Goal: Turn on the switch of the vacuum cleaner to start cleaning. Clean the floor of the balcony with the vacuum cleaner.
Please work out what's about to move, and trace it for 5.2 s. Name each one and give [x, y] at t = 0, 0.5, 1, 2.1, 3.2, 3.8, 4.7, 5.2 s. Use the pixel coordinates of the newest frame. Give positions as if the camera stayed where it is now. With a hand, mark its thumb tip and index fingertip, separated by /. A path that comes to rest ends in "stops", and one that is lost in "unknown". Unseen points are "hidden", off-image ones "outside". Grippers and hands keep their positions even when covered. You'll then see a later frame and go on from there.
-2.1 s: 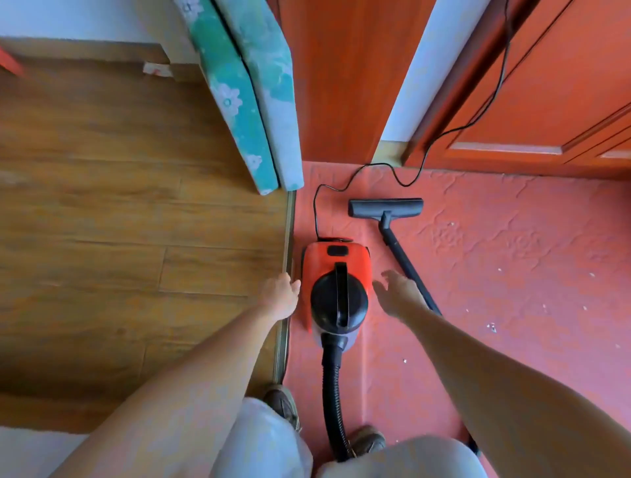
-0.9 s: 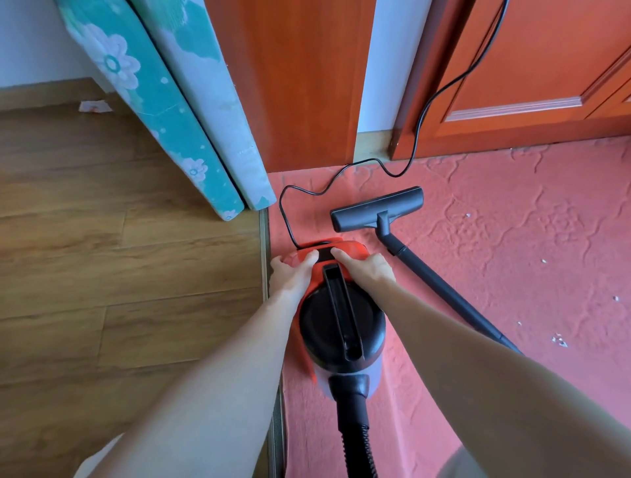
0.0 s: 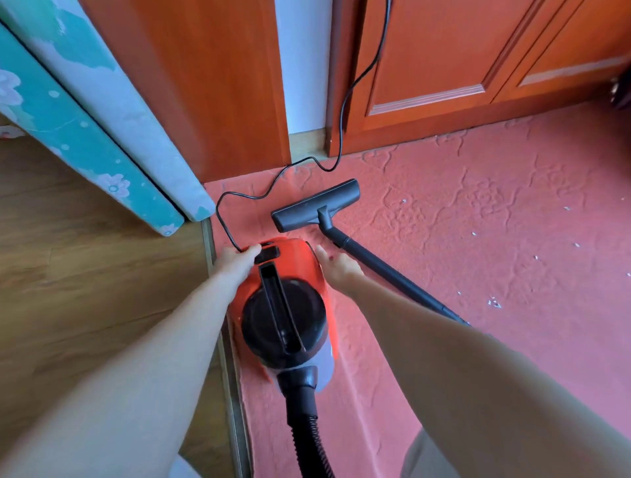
black vacuum wand with floor nozzle and hose: [385, 271] [400, 282] [397, 280] [498, 258] [569, 368] [623, 400] outside outside
left hand: [261, 241]/[251, 258] [394, 278]/[387, 273] [412, 324]/[411, 327] [587, 399]/[540, 414] outside unknown
right hand: [323, 247]/[332, 263] [443, 314]/[450, 308] [489, 356]/[489, 341] [573, 347]/[591, 354] [603, 377]/[580, 353] [584, 336]/[566, 327] outside outside

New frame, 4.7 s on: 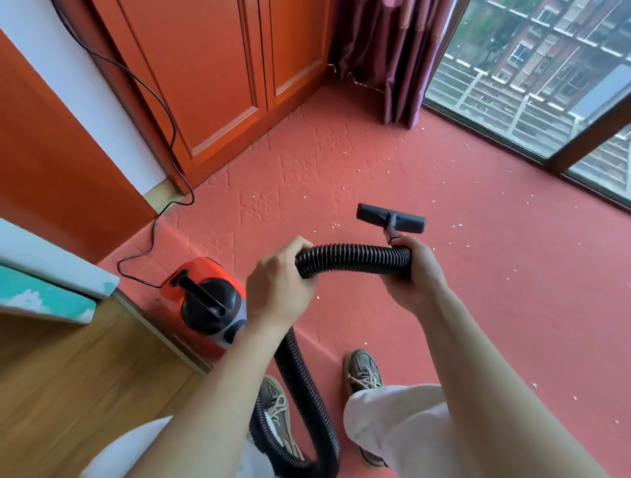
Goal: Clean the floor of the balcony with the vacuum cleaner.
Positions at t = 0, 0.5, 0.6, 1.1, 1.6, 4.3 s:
black vacuum wand with floor nozzle and hose: [396, 246] [355, 272] [356, 268] [319, 248] [385, 274] [448, 386]
left hand: [312, 265]/[310, 257] [311, 272]/[312, 268] [322, 274]/[323, 270] [314, 264]/[316, 260] [344, 279]/[348, 270] [453, 327]/[448, 324]
right hand: [388, 242]/[389, 236] [357, 280]/[354, 279] [357, 282]/[355, 277] [327, 275]/[321, 277] [388, 299]/[384, 295] [454, 421]/[463, 429]

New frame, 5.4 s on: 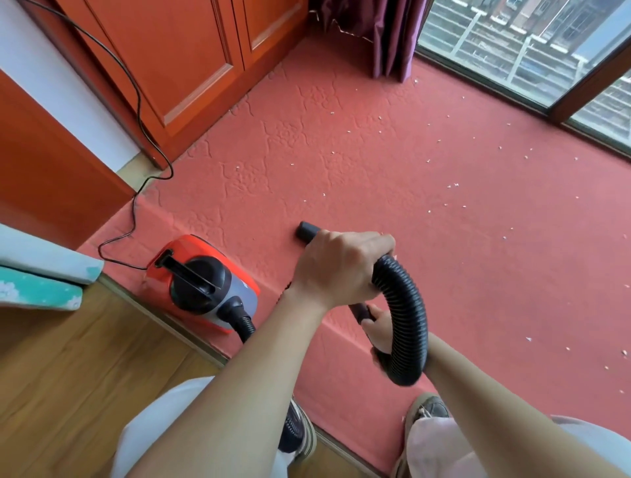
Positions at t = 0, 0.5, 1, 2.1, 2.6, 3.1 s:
black vacuum wand with floor nozzle and hose: [362, 313] [377, 256] [379, 242] [371, 270] [366, 225] [420, 242]
left hand: [383, 259]/[380, 258] [364, 224]/[362, 226] [360, 216]/[361, 214] [387, 213]/[370, 217] [359, 209]/[339, 213] [403, 239]/[401, 236]

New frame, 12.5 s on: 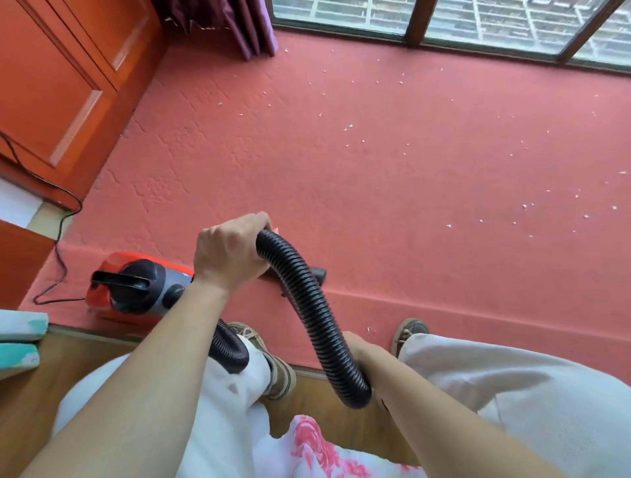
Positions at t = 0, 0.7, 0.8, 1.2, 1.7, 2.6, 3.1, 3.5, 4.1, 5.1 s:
red and black vacuum cleaner canister: [138, 286] [138, 286] [138, 286] [138, 286] [138, 286] [138, 286] [138, 286] [138, 286] [138, 286] outside
black vacuum wand with floor nozzle and hose: [315, 315] [353, 299] [349, 295] [358, 209] [385, 123] [375, 60] [367, 58] [371, 37] [371, 36] outside
left hand: [273, 234]/[262, 238] [312, 233]/[304, 234] [304, 231]/[299, 232] [320, 202]/[316, 195] [374, 119]/[364, 110] [343, 42]/[337, 42] [334, 34]/[326, 29] [383, 26]/[373, 26] [383, 20]/[376, 21] outside
right hand: [328, 339]/[321, 346] [358, 320]/[360, 323] [356, 315]/[354, 321] [360, 240]/[361, 238] [391, 169]/[389, 180] [386, 113]/[387, 121] [380, 108]/[381, 116] [385, 90]/[383, 95] [382, 84]/[380, 94] [348, 33]/[348, 44]

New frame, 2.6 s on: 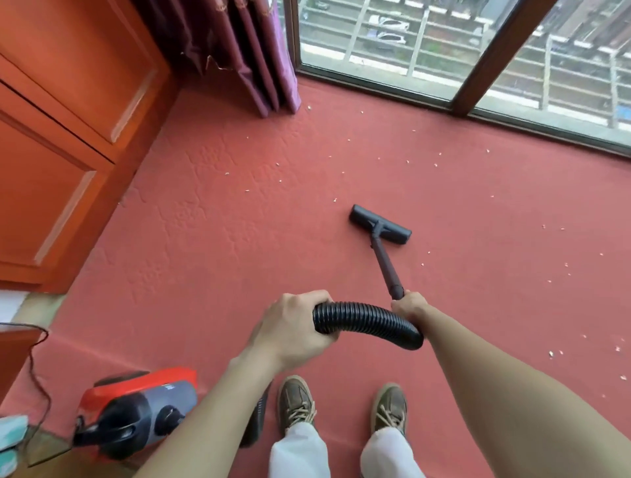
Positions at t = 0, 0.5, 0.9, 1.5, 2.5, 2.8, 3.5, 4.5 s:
red and black vacuum cleaner canister: [136, 412] [136, 412] [136, 412] [136, 412] [159, 218] [174, 204] [186, 193] [186, 126]
black vacuum wand with floor nozzle and hose: [387, 271] [377, 268] [386, 239] [388, 232] [350, 133] [353, 152] [365, 117] [369, 65]
left hand: [334, 329]/[329, 314] [327, 301]/[319, 286] [388, 336]/[376, 327] [394, 298]/[385, 289] [310, 142]/[303, 135] [318, 150]/[309, 145] [327, 129]/[320, 124] [302, 78]/[297, 68]
right hand: [396, 305]/[396, 302] [388, 306]/[390, 303] [399, 276]/[396, 270] [395, 271]/[393, 268] [368, 174]/[368, 178] [377, 197]/[376, 199] [384, 160]/[382, 164] [380, 115]/[380, 122]

